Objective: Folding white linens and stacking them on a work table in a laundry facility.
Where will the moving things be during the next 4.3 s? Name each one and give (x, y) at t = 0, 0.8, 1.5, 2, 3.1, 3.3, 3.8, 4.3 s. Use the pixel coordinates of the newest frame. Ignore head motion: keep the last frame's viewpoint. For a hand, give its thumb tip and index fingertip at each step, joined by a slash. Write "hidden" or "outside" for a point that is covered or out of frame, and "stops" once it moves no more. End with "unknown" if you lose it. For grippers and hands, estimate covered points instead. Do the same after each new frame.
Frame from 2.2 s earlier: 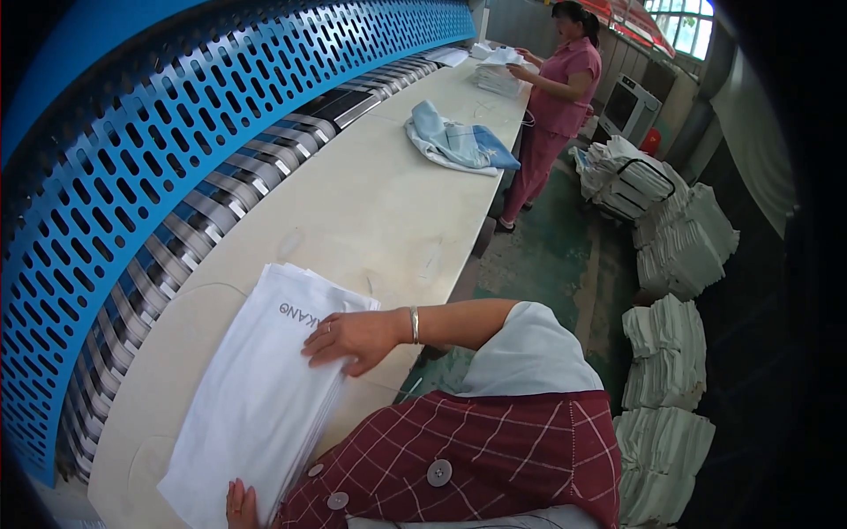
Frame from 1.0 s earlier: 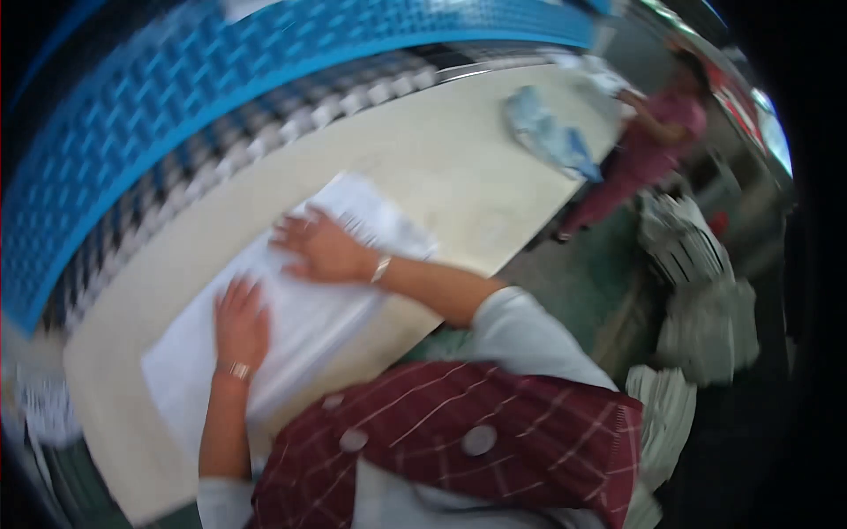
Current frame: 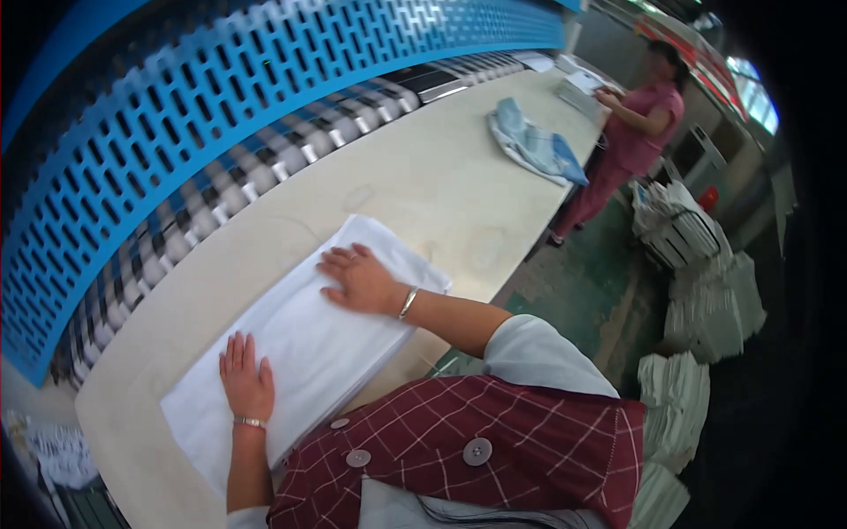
white MAKANG linen: hidden hidden (122, 296) (122, 296) (122, 296) (122, 294) (208, 278) (334, 338)
left hand: (261, 363)/(245, 340) (280, 325)/(277, 310) (278, 314)/(274, 300) (270, 310)/(265, 297) (263, 314)/(253, 299) (259, 318)/(248, 301) (184, 343)/(175, 322) (243, 401)/(226, 385)
right hand: (325, 292)/(321, 266) (276, 314)/(273, 302) (274, 304)/(268, 294) (256, 287)/(252, 280) (200, 262)/(192, 261) (190, 251)/(186, 252) (273, 174)/(256, 174) (439, 250)/(430, 240)

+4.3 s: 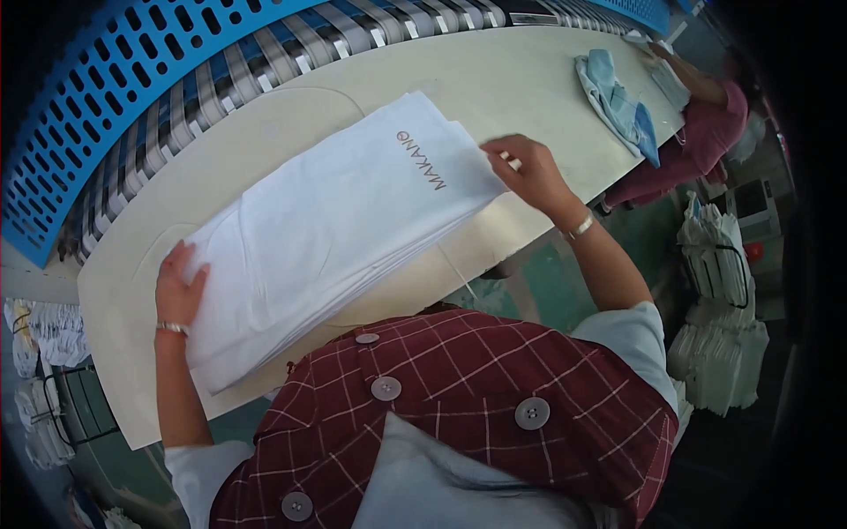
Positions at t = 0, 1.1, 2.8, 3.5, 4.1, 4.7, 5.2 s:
white MAKANG linen: (331, 231) (325, 229) (242, 69) (285, 200) (300, 227) (323, 216) (317, 203)
white MAKANG linen: hidden (382, 40) (382, 40) (382, 40) (382, 40) (382, 40) (387, 18)
left hand: (216, 278)/(204, 257) (191, 258)/(187, 239) unknown
right hand: (498, 171)/(490, 155) (477, 117)/(475, 120) outside (410, 102)/(413, 108) (436, 132)/(449, 132) (393, 121)/(375, 104) (353, 48)/(350, 46)

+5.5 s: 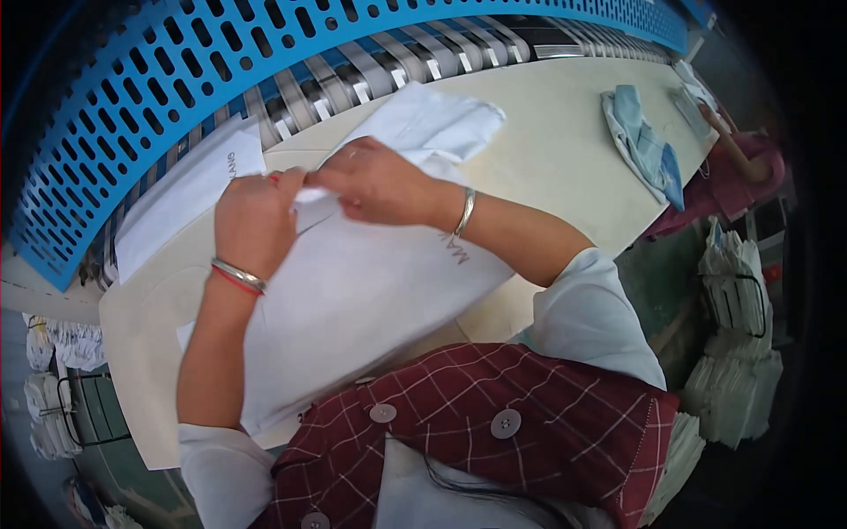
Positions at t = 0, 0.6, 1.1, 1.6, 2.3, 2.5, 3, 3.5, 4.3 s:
white MAKANG linen: (404, 139) (335, 293) (330, 294) (286, 331) (280, 326) (198, 228) (297, 358) (315, 278) (328, 281)
left hand: (283, 197)/(298, 155) (203, 384)/(204, 369) (180, 341)/(176, 341) (182, 394)/(182, 403) (154, 353)/(152, 355) (38, 317)/(36, 308) (124, 451)/(121, 445) (189, 366)/(194, 360) (213, 375)/(193, 363)
right hand: (348, 185)/(332, 176) (437, 238)/(417, 221) (464, 181)/(461, 165) (392, 181)/(391, 172) (495, 166)/(494, 158) (523, 5)/outside (581, 225)/(588, 214) (466, 185)/(470, 187) (468, 198)/(464, 180)

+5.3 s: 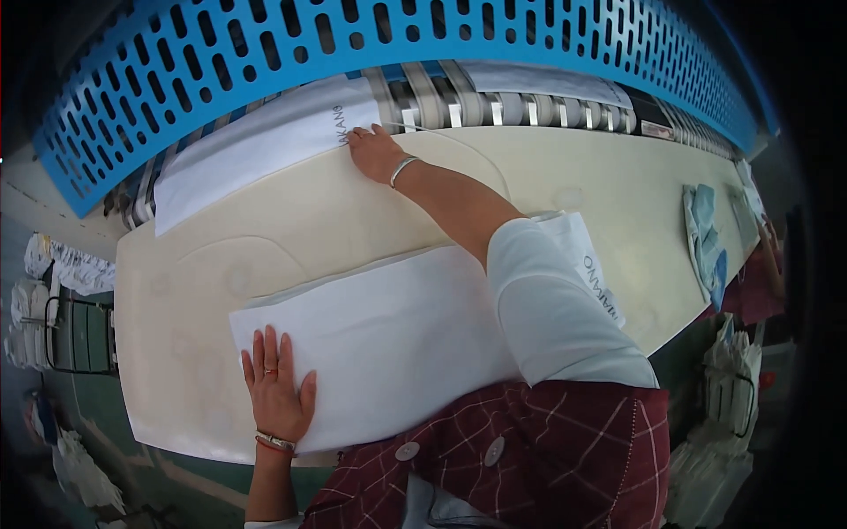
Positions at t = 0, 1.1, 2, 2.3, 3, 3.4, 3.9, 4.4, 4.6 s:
white MAKANG linen: (265, 145) (526, 412) (485, 389) (495, 373) (495, 373) (495, 373) (495, 373) hidden hidden
white MAKANG linen: (549, 82) (549, 82) (549, 82) (549, 82) (549, 82) (598, 125) (606, 231) (510, 386) (514, 379)
left hand: (309, 374)/(284, 337) (245, 434)/(246, 401) (302, 484)/(293, 447) (384, 436)/(382, 396) (402, 434)/(404, 392) (408, 434)/(410, 393) (600, 237)/(618, 216) (296, 479)/(322, 451) (317, 475)/(344, 449)
right hand: (360, 155)/(358, 145) (667, 379)/(671, 374) (617, 399)/(619, 376) (591, 364)/(599, 321) (612, 226)/(607, 212) (567, 155)/(560, 143) (639, 246)/(639, 227) (620, 361)/(613, 352) (626, 358)/(620, 347)

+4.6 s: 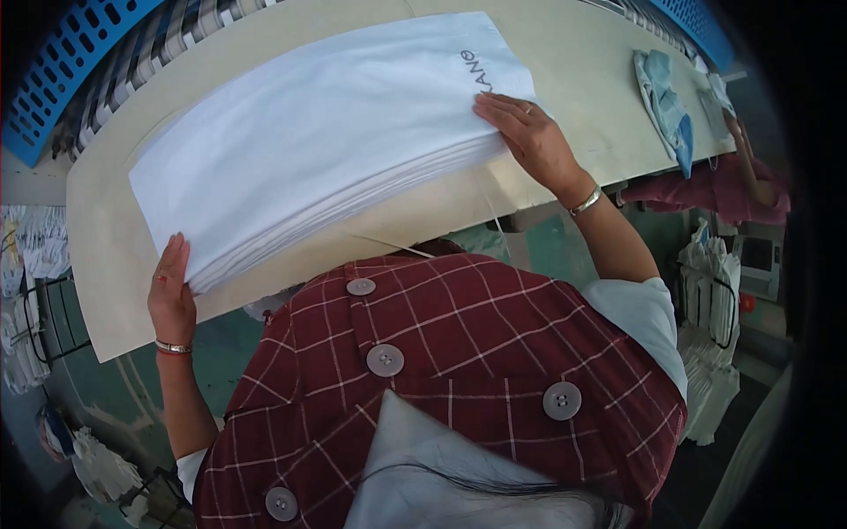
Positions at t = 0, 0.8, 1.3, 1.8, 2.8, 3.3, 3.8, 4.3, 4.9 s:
white MAKANG linen: hidden hidden hidden hidden (305, 129) (338, 148) (336, 158) stops
left hand: (169, 281)/(179, 241) (212, 196)/(211, 151) (243, 204)/(227, 160) unknown
right hand: (506, 126)/(482, 103) (403, 104)/(382, 70) (468, 66)/(467, 34) (270, 2)/outside (595, 107)/(585, 92) (566, 99)/(571, 95) (575, 61)/(578, 58) (551, 61)/(559, 48) (550, 81)/(552, 55)

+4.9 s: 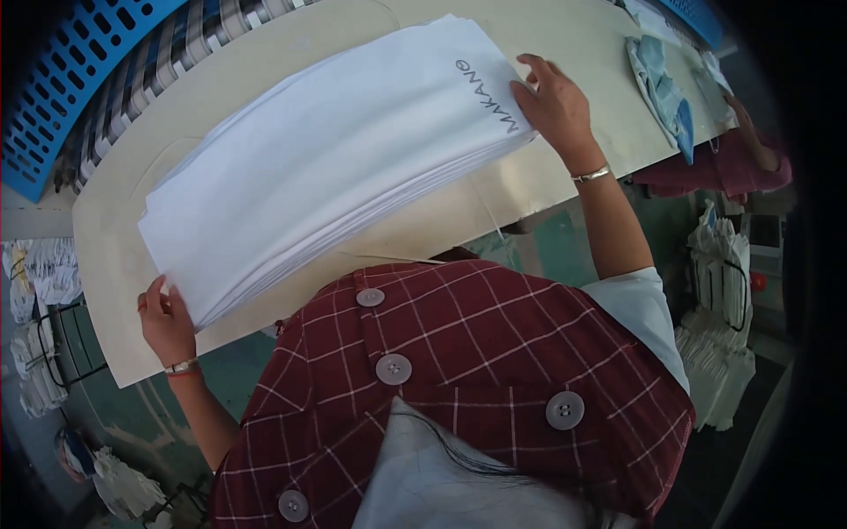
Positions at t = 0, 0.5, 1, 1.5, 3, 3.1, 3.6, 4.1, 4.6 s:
white MAKANG linen: (337, 165) (338, 158) (363, 159) (363, 159) (363, 159) (363, 159) (363, 159) (363, 159) hidden
white MAKANG linen: hidden hidden hidden hidden outside outside outside outside (371, 120)
left hand: (171, 289)/(159, 274) (209, 286)/(210, 246) (272, 170)/(270, 131) (232, 215)/(207, 183) unknown
right hand: (521, 85)/(523, 60) (510, 119)/(476, 91) (361, 87)/(349, 58) (466, 68)/(469, 35) (482, 31)/(479, 27) (466, 17)/(463, 11) outside (525, 15)/(520, 12) (560, 118)/(542, 96)

